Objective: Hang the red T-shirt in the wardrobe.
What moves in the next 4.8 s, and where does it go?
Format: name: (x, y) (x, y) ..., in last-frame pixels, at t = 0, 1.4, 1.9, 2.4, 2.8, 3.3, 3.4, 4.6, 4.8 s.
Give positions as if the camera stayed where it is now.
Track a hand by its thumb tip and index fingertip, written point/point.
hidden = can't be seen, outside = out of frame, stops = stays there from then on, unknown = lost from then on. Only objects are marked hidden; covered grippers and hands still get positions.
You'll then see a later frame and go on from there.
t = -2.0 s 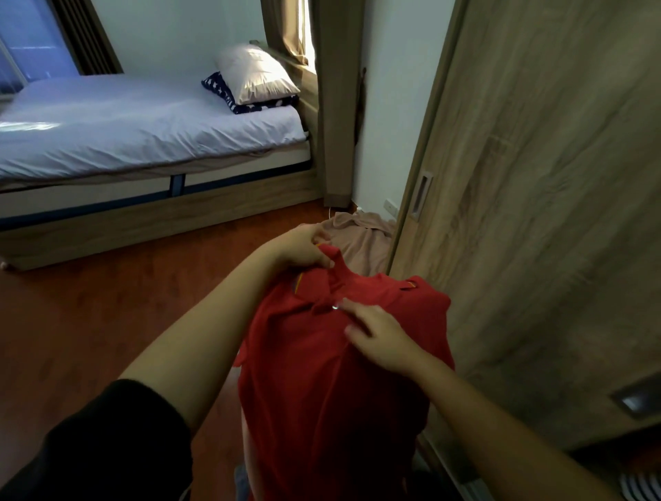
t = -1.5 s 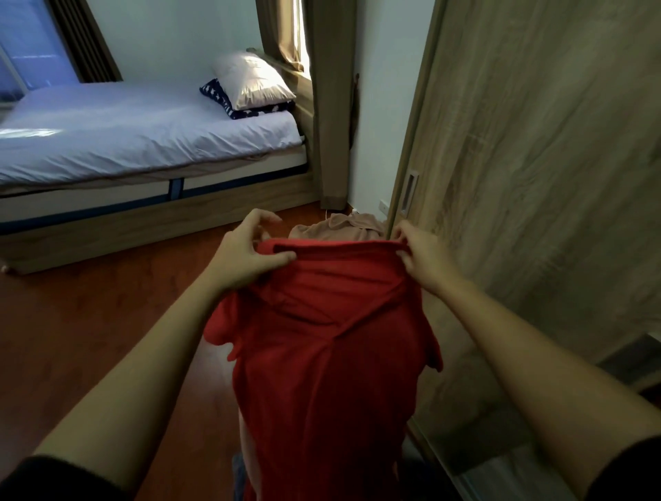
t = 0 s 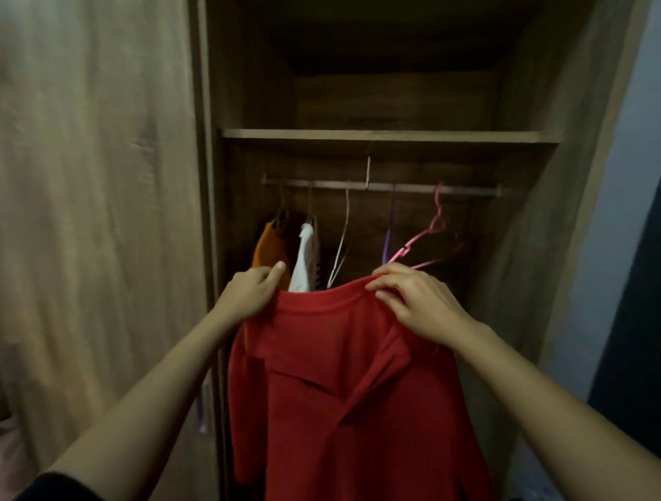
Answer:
red polo shirt with orange-trimmed collar: (351, 418) (362, 403) (352, 411) (362, 439) (394, 432) (336, 424) (344, 419) (311, 431) (322, 423)
white wire hanger: (339, 258) (277, 267) (266, 324) (312, 304) (367, 308) (380, 296) (385, 292) (332, 292) (332, 283)
left hand: (281, 261)/(271, 291) (254, 267)/(258, 263) (244, 320)/(261, 317) (284, 319)/(279, 299) (265, 407)/(283, 402) (333, 336)/(332, 301) (314, 307)/(299, 275) (269, 288)/(261, 304) (258, 278)/(258, 289)
right hand: (376, 292)/(364, 287) (391, 327)/(374, 295) (367, 326)/(345, 290) (314, 283)/(331, 287) (367, 293)/(382, 290) (381, 272)/(384, 280) (384, 268)/(383, 278) (384, 300)/(378, 294) (394, 283)/(389, 277)

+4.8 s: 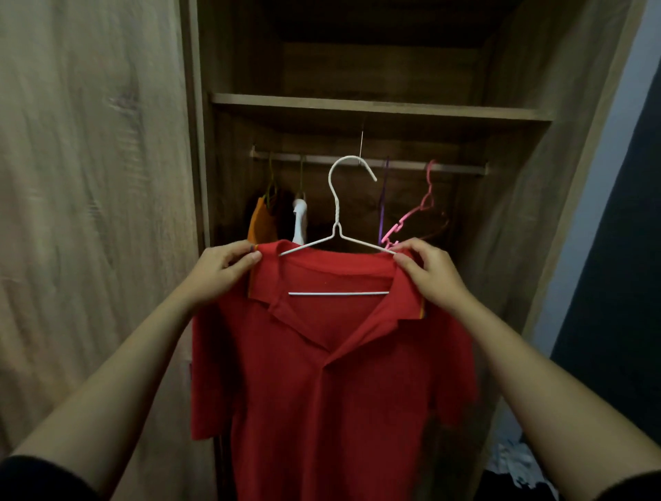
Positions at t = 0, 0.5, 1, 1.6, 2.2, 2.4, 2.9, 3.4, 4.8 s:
red polo shirt with orange-trimmed collar: (330, 393) (325, 390) (348, 379) (373, 385) (320, 383) (297, 355) (319, 302) (354, 285) (319, 338)
white wire hanger: (338, 256) (349, 256) (369, 233) (383, 235) (345, 265) (333, 250) (329, 205) (338, 178) (330, 212)
purple plastic hanger: (381, 219) (381, 219) (381, 219) (381, 219) (381, 219) (381, 219) (383, 203) (391, 202) (384, 234)
pink plastic hanger: (418, 220) (418, 220) (418, 220) (418, 220) (418, 220) (418, 220) (419, 209) (418, 201) (414, 256)
left hand: (260, 252)/(260, 264) (277, 259)/(280, 256) (260, 252)/(257, 241) (221, 303)/(241, 284) (309, 276)/(308, 287) (296, 261)/(295, 273) (333, 226)/(336, 236) (359, 201)/(357, 205) (122, 390)/(101, 366)
right hand: (395, 257)/(390, 251) (402, 264)/(393, 249) (416, 233)/(411, 229) (430, 228)/(423, 226) (367, 256)/(359, 248) (359, 228)/(367, 205) (395, 244)/(403, 213) (418, 232)/(421, 204) (180, 389)/(199, 335)

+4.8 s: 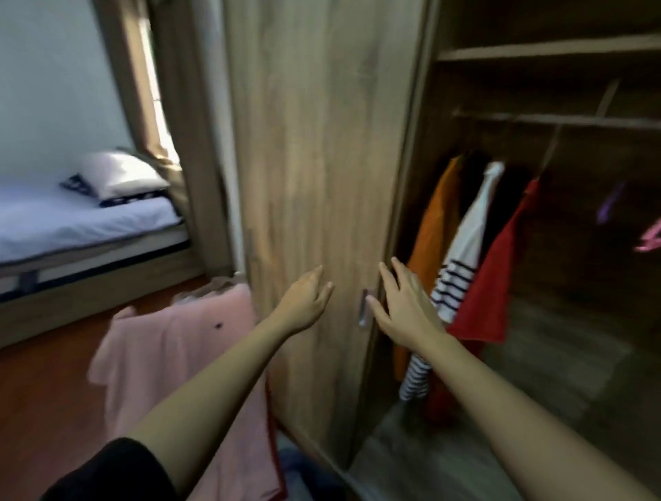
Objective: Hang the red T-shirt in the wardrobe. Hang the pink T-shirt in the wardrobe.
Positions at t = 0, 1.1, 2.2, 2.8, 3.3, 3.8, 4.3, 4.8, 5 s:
pink polo shirt: (181, 372) (176, 362) (162, 362) (154, 348) (158, 353) (147, 356) (153, 373) (420, 464) (517, 420)
left hand: (330, 281)/(319, 263) (173, 339)/(160, 311) (165, 298)/(168, 301) (150, 293)/(139, 302) (125, 308)/(108, 301) (95, 283)/(96, 287) (145, 221)/(166, 227) (390, 237)/(371, 239) (467, 221)/(437, 240)
right hand: (369, 292)/(383, 261) (197, 294)/(203, 290) (187, 317)/(197, 309) (199, 277)/(206, 276) (212, 277)/(207, 274) (213, 273)/(205, 267) (308, 228)/(295, 228) (513, 288)/(514, 256) (603, 269)/(585, 270)

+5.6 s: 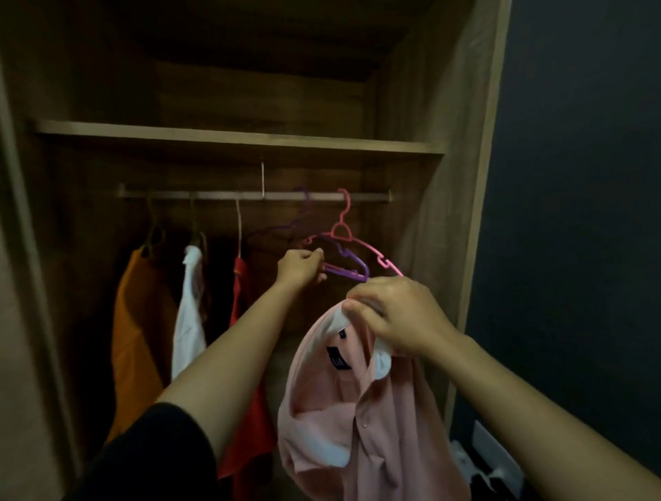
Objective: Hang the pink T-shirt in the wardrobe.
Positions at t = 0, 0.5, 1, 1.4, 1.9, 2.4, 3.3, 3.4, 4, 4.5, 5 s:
pink polo shirt: (367, 429) (359, 391) (335, 426) (330, 480) (310, 499) outside outside outside outside outside outside
purple plastic hanger: (308, 246) (312, 244) (309, 252) (220, 329) (171, 431) (235, 425) (300, 372) (301, 383) (297, 369) (290, 369) (248, 348)
left hand: (320, 250)/(326, 266) (344, 237)/(337, 242) (306, 243)/(314, 239) (202, 332)/(211, 342) (93, 458)/(120, 465) (193, 444)/(205, 442) (114, 469)/(139, 453) (101, 468)/(125, 457) (105, 426)/(109, 412) (215, 422)/(186, 379) (137, 380)/(139, 373)
right hand: (346, 300)/(342, 301) (352, 309)/(353, 315) (333, 332)/(334, 330) (338, 359)/(319, 356) (336, 363)/(304, 341) (262, 380)/(222, 354) (320, 368)/(312, 357) (321, 369)/(320, 362) (317, 358)/(316, 347) (298, 342)/(294, 340) (362, 317)/(350, 325)

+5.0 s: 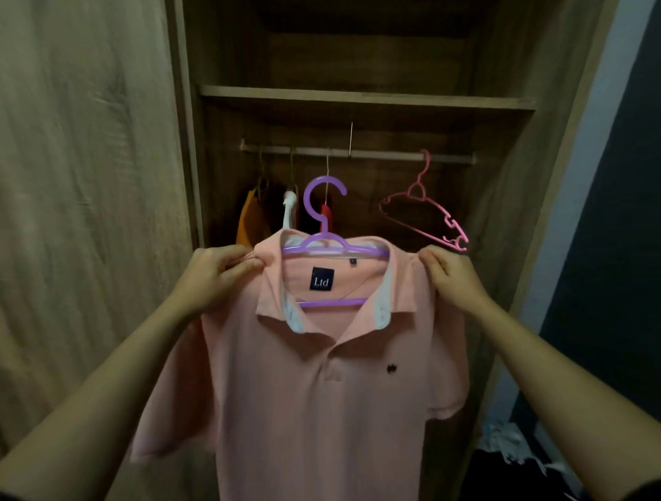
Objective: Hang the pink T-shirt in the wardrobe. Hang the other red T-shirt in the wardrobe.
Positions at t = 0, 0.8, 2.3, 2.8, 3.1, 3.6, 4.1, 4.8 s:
pink polo shirt: (325, 382) (342, 378) (351, 373) (339, 317) (351, 294) (374, 269) (385, 283) (389, 281)
purple plastic hanger: (328, 263) (345, 260) (344, 248) (354, 217) (371, 195) (373, 148) (370, 168) (376, 170)
pink plastic hanger: (421, 215) (421, 215) (421, 215) (421, 215) (417, 207) (420, 206) (420, 203) (437, 227)
left hand: (261, 259)/(258, 262) (264, 277)/(252, 275) (255, 258)/(265, 248) (321, 253)/(324, 249) (356, 232)/(362, 229) (390, 179)/(389, 183) (389, 193)/(380, 205) (222, 355)/(218, 345)
right hand: (424, 255)/(412, 261) (400, 250)/(393, 250) (417, 231)/(411, 237) (408, 221)/(419, 197) (437, 234)/(453, 209) (433, 233)/(437, 220) (432, 232)/(444, 211) (284, 365)/(289, 340)

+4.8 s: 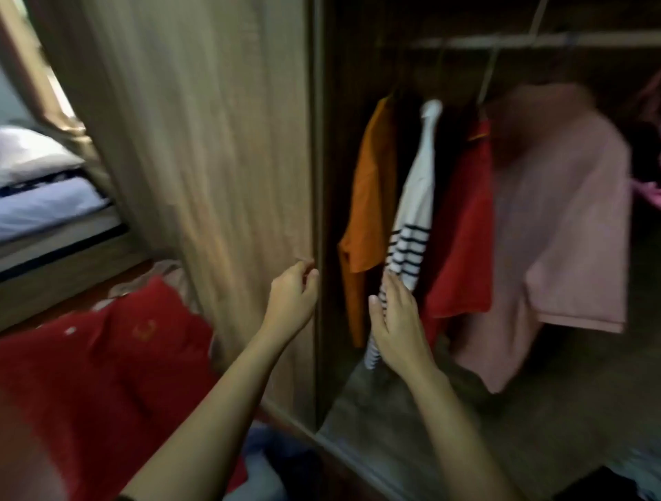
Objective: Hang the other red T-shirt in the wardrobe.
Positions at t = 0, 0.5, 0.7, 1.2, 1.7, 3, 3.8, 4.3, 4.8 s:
red polo shirt with gray neckband: (108, 382) (108, 382) (108, 382) (84, 388) (94, 395) (232, 495) (427, 460) (462, 402) (536, 367)
left hand: (315, 268)/(314, 258) (74, 354)/(66, 344) (23, 342)/(16, 329) (33, 339)/(47, 326) (31, 344)/(30, 344) (187, 340)/(168, 363) (408, 310)/(405, 310) (447, 238)/(427, 255) (623, 128)/(619, 146)
right hand: (371, 295)/(385, 272) (125, 348)/(154, 319) (90, 338)/(108, 310) (97, 296)/(111, 298) (102, 306)/(111, 303) (337, 347)/(334, 337) (595, 389)/(550, 348) (571, 296)/(564, 286) (600, 219)/(594, 217)

